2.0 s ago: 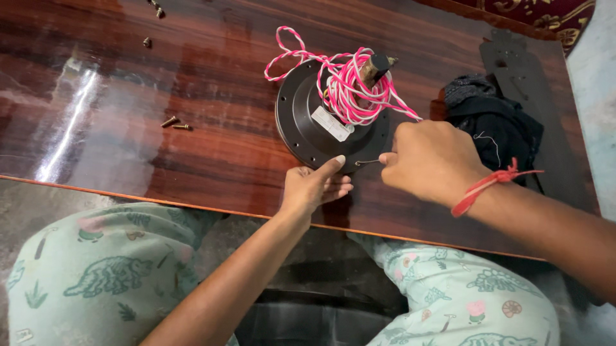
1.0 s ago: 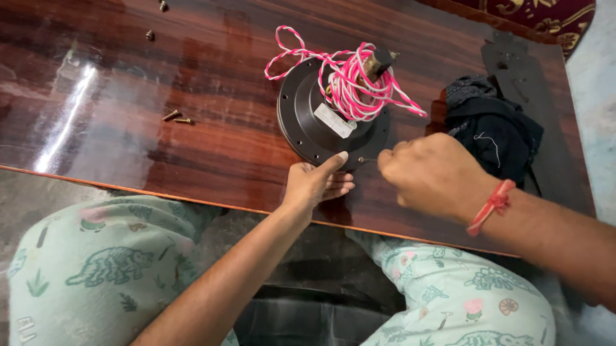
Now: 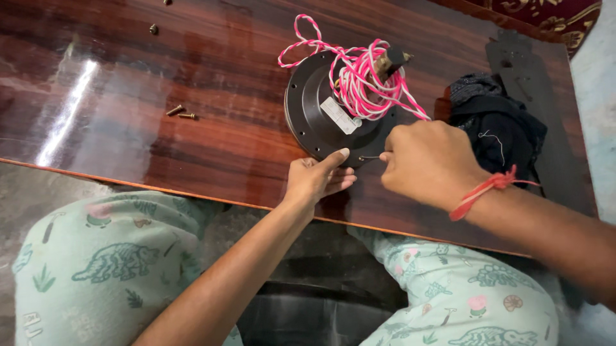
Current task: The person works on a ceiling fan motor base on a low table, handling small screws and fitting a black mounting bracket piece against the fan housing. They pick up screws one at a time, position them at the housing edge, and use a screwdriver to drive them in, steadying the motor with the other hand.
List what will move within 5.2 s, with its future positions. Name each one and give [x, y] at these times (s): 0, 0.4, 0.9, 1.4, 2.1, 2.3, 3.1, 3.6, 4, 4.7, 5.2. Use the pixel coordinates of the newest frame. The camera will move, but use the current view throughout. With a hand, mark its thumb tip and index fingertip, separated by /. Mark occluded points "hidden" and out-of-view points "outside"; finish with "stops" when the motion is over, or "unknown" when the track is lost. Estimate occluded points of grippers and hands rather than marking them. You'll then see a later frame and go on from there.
black-handled flat screwdriver: [379, 158] [407, 147] [399, 150] [382, 153] [379, 155] [385, 150] [419, 146] [412, 148] [410, 156] [382, 155] [385, 154]
small brass screw: [362, 158] [367, 153] [369, 152] [369, 154] [364, 159] [364, 154] [352, 146] stops
left hand: [345, 151]/[344, 163] [350, 150]/[352, 166] [354, 150]/[354, 167] [352, 147]/[353, 162] [348, 151]/[347, 165] [348, 146]/[348, 165] [336, 157]/[334, 162] [337, 156]/[334, 163] [342, 161]/[339, 162] [243, 118]/[227, 112] [177, 111]/[166, 98]
right hand: [388, 161]/[397, 161] [410, 158]/[408, 149] [403, 158]/[401, 149] [409, 172]/[414, 161] [392, 158]/[403, 155] [395, 154]/[401, 150] [428, 132]/[416, 144] [421, 131]/[407, 144] [401, 135]/[398, 150] [353, 150]/[373, 152] [356, 143]/[375, 149]

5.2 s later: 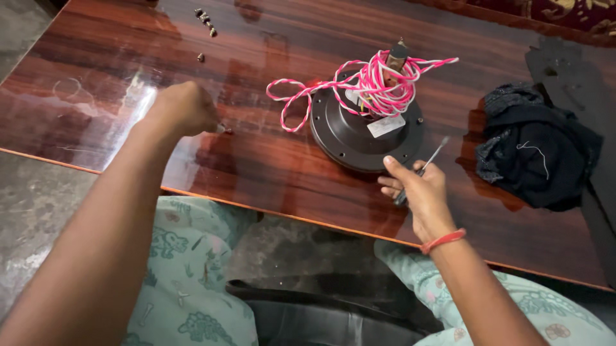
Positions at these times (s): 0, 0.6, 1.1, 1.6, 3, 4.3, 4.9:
black-handled flat screwdriver: [421, 171] [399, 181] [354, 201] [388, 187] [402, 157] [363, 159] [363, 158]
small brass screw: hidden hidden hidden hidden [367, 160] [351, 157] [349, 155]
left hand: [217, 130]/[208, 119] [207, 113]/[210, 111] [322, 142]/[318, 137] [352, 160]/[353, 173] [361, 162]/[360, 160] [343, 158]/[353, 162] [341, 156]/[350, 162]
right hand: [389, 160]/[409, 166] [377, 162]/[386, 166] [351, 193]/[346, 157] [352, 173]/[356, 149] [376, 158]/[379, 151] [358, 164]/[365, 159] [362, 164]/[363, 156]

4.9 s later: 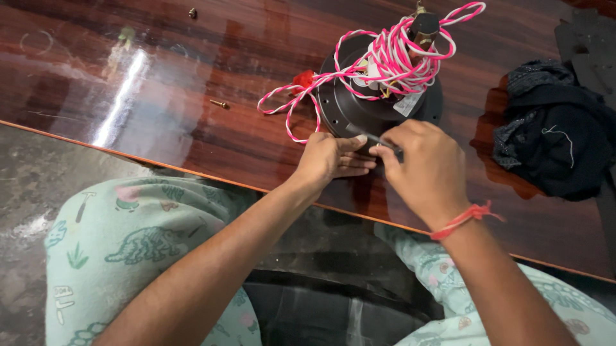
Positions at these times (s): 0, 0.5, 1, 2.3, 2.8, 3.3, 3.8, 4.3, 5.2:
right hand: [382, 150]/[383, 142] [394, 153]/[382, 146] [394, 153]/[381, 143] [393, 156]/[385, 147] [391, 157]/[386, 145] [386, 153]/[388, 148] [391, 154]/[390, 137] [407, 159]/[386, 148] [403, 153]/[386, 142]

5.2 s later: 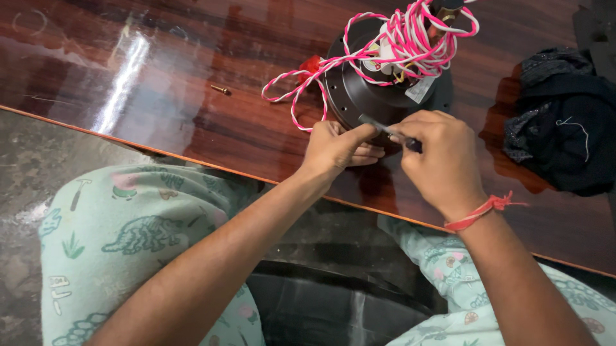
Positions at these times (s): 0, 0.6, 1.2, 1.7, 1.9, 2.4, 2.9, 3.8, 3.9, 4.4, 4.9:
black-handled flat screwdriver: [397, 136] [392, 141] [398, 137] [395, 136] [426, 115] [391, 139] [398, 134] [396, 133] [396, 133] [396, 135] [391, 137]
right hand: [407, 141]/[390, 129] [399, 144]/[387, 132] [399, 143]/[387, 129] [395, 139]/[388, 125] [406, 133]/[407, 116] [396, 142]/[382, 130] [394, 138]/[396, 132] [388, 140]/[395, 131] [390, 138]/[391, 124] [395, 139]/[393, 130] [404, 138]/[396, 130]

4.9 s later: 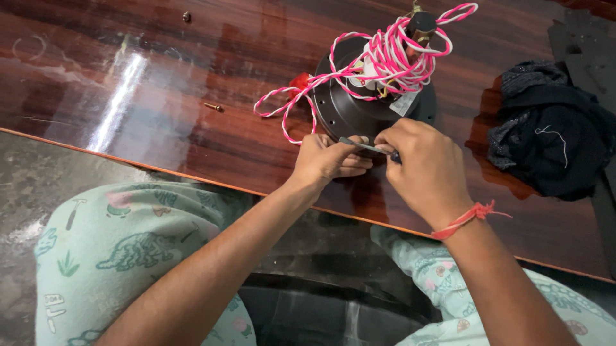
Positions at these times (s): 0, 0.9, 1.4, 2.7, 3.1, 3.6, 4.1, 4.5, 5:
black-handled flat screwdriver: [379, 151] [376, 156] [391, 138] [413, 144] [378, 154] [378, 155] [367, 162] [370, 160] [369, 156]
left hand: [359, 138]/[362, 146] [360, 141]/[364, 147] [358, 139]/[362, 144] [372, 144]/[365, 157] [368, 142]/[366, 156] [365, 142]/[365, 154] stops
right hand: [391, 151]/[383, 144] [388, 155]/[384, 150] [386, 140]/[393, 137] [394, 151]/[400, 140] [382, 155]/[382, 148] [388, 158]/[381, 148] [378, 160]/[376, 151] [383, 165]/[376, 151] [376, 156]/[379, 149]

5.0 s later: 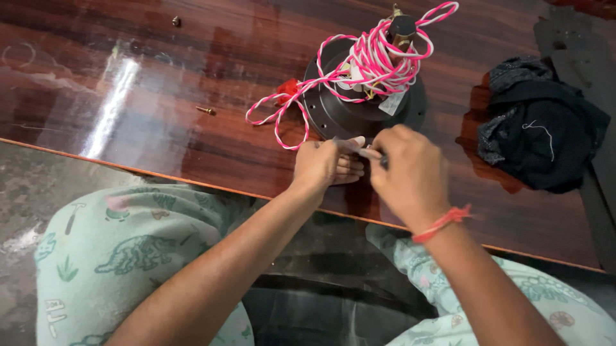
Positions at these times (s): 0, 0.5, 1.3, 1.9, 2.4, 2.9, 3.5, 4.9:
black-handled flat screwdriver: [368, 154] [376, 150] [430, 125] [428, 134] [419, 129] [414, 130] [408, 129] [406, 130]
right hand: [374, 154]/[377, 147] [377, 150]/[371, 143] [398, 149]/[405, 132] [431, 131]/[451, 100] [409, 124]/[437, 104] [405, 125]/[432, 108] [397, 130]/[419, 115] [397, 129]/[403, 118]

